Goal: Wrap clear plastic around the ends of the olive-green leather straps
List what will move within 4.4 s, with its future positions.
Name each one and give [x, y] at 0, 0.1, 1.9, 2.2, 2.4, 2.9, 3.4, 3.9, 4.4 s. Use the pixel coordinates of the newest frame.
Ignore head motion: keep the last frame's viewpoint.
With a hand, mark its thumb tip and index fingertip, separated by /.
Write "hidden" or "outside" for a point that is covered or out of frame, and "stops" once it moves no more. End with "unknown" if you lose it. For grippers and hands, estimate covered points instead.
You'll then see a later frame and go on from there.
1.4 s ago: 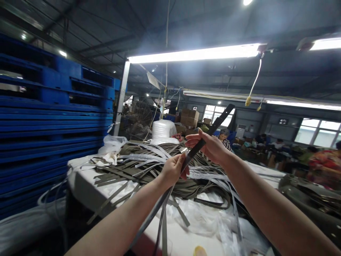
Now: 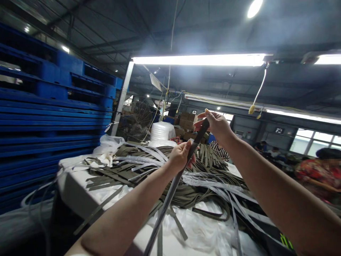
olive straps in clear plastic sleeves: [180, 173] [184, 171] [174, 159] [173, 186] outside [196, 157] [193, 169] stops
left hand: [192, 140]/[197, 149] [196, 137]/[201, 146] [115, 188]/[116, 183] [91, 207]/[88, 207] outside [138, 143]/[138, 140] [159, 215]/[159, 206] [148, 250]/[148, 245] outside

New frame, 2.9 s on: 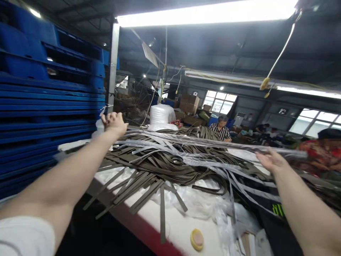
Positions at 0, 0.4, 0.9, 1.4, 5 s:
olive straps in clear plastic sleeves: [197, 141] [194, 153] [194, 153] [194, 153] hidden
left hand: [133, 126]/[132, 124] [160, 195]/[160, 187] [151, 223]/[151, 219] [154, 232]/[156, 231] outside
right hand: [264, 149]/[261, 151] [220, 196]/[218, 193] [198, 250]/[198, 235] [202, 203]/[201, 198] [160, 225]/[168, 229]

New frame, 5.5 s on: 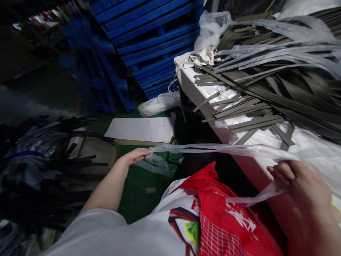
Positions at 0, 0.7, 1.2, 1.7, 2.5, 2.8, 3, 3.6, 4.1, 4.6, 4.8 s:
clear plastic sleeves: [213, 149] [205, 151] [206, 147] [211, 152] [205, 165] [222, 171] [226, 167] [236, 181] [232, 157] [245, 147] [245, 145]
left hand: [152, 153]/[150, 156] [144, 142]/[145, 146] [180, 146]/[170, 150] [189, 119]/[181, 122] [179, 158]/[183, 143] [210, 166]/[219, 165] [202, 153]/[208, 154] [234, 192]/[235, 173] [235, 141]/[228, 149] [248, 152]/[239, 163] [244, 149]/[239, 159]
right hand: [281, 164]/[298, 175] [280, 164]/[295, 177] [242, 152]/[237, 152] [235, 176]/[225, 177] [213, 180]/[213, 180] [224, 180]/[222, 176] [241, 192]/[232, 183] [232, 184]/[231, 182] [266, 162]/[263, 163] [249, 153]/[247, 147] [256, 150]/[250, 141]

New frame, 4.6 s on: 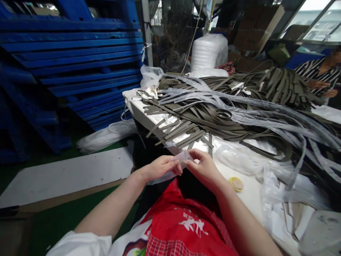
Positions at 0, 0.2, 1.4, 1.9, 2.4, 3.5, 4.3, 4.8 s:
clear plastic sleeves: [181, 159] [181, 157] [176, 163] [178, 159] [176, 161] hidden [182, 194] [180, 249]
pair of olive-green leather straps: hidden hidden hidden hidden hidden [191, 136] [201, 160] [186, 180]
left hand: [181, 163]/[181, 173] [179, 161]/[181, 170] [174, 157]/[181, 163] [184, 168]/[182, 172] [178, 170]/[182, 171] unknown
right hand: [185, 162]/[184, 159] [187, 159]/[186, 153] [188, 161]/[188, 164] [185, 165]/[187, 168] [180, 165]/[182, 168] [194, 125]/[194, 123] [211, 151]/[211, 149] [165, 201]/[167, 206]

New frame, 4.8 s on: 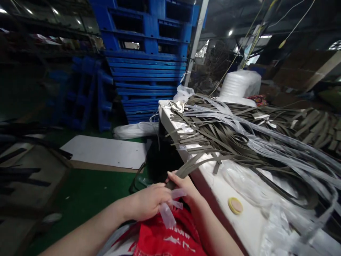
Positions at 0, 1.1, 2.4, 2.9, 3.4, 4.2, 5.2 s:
clear plastic sleeves: [169, 208] [136, 207] [171, 179] [171, 174] [152, 163] [147, 161] hidden
pair of olive-green leather straps: [188, 167] [179, 172] [207, 168] [198, 160] [192, 154] [185, 152] [186, 155]
left hand: [167, 205]/[169, 216] [131, 207]/[133, 212] [174, 176]/[173, 184] [174, 172]/[176, 178] [152, 165]/[151, 171] [150, 162]/[154, 170] unknown
right hand: [169, 173]/[168, 182] [149, 176]/[150, 179] [178, 163]/[175, 164] [180, 159]/[176, 160] unknown

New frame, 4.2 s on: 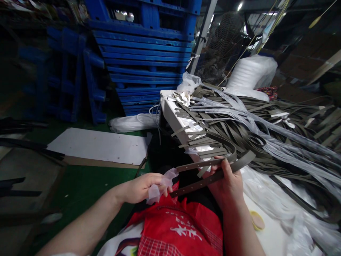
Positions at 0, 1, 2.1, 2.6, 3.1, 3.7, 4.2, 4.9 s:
clear plastic sleeves: [161, 185] hidden [163, 189] [164, 197] [170, 200] [172, 182] [165, 185] [171, 179]
pair of olive-green leather straps: [210, 171] [207, 171] [216, 176] [211, 172] [204, 166] [196, 156] [199, 158] [202, 160]
right hand: [222, 161]/[214, 159] [201, 170]/[192, 175] [269, 166]/[238, 168] [245, 148]/[223, 157] [219, 148]/[211, 157] [184, 168]/[184, 173] [185, 169]/[181, 169] [184, 167]/[181, 170]

